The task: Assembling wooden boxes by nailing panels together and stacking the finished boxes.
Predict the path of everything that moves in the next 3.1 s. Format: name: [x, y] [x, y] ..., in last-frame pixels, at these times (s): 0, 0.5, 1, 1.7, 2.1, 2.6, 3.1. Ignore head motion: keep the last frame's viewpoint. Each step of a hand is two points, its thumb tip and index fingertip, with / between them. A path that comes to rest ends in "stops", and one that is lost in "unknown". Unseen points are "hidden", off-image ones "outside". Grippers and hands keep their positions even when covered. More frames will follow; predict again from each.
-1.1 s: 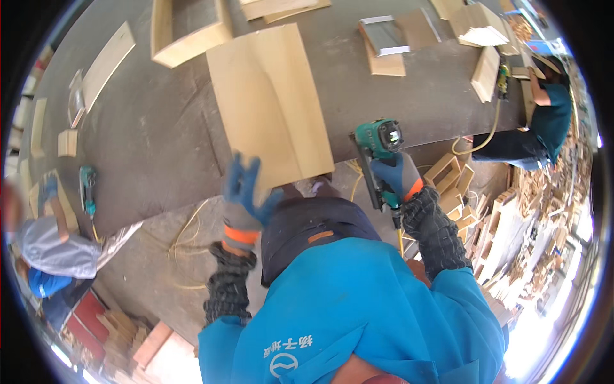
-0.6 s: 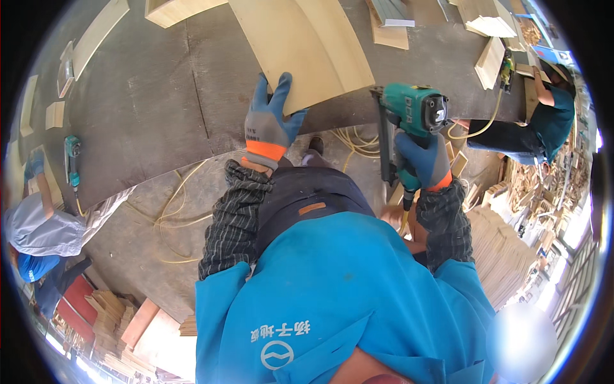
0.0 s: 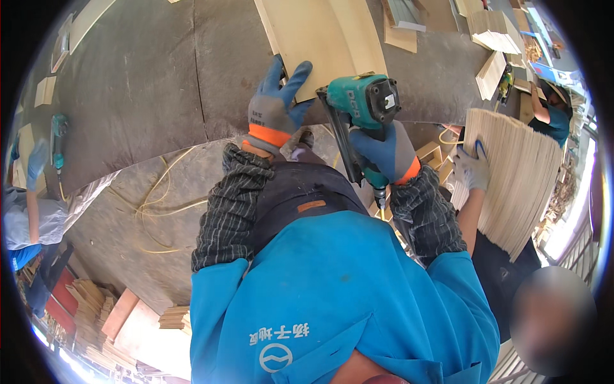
teal pneumatic nail gun: [359, 113] [361, 118] [389, 118] [406, 116] [410, 113] [430, 112] [387, 71]
left hand: [309, 99]/[311, 65] [311, 102]/[312, 65] [312, 96]/[312, 65] [311, 98]/[311, 65] [314, 100]/[313, 66] [310, 98]/[313, 64] [242, 104]/[235, 81]
right hand: [356, 136]/[352, 133] [354, 143]/[351, 137] [378, 137]/[373, 132] [397, 132]/[391, 129] [399, 127]/[393, 122] [418, 124]/[412, 123] [387, 87]/[397, 83]

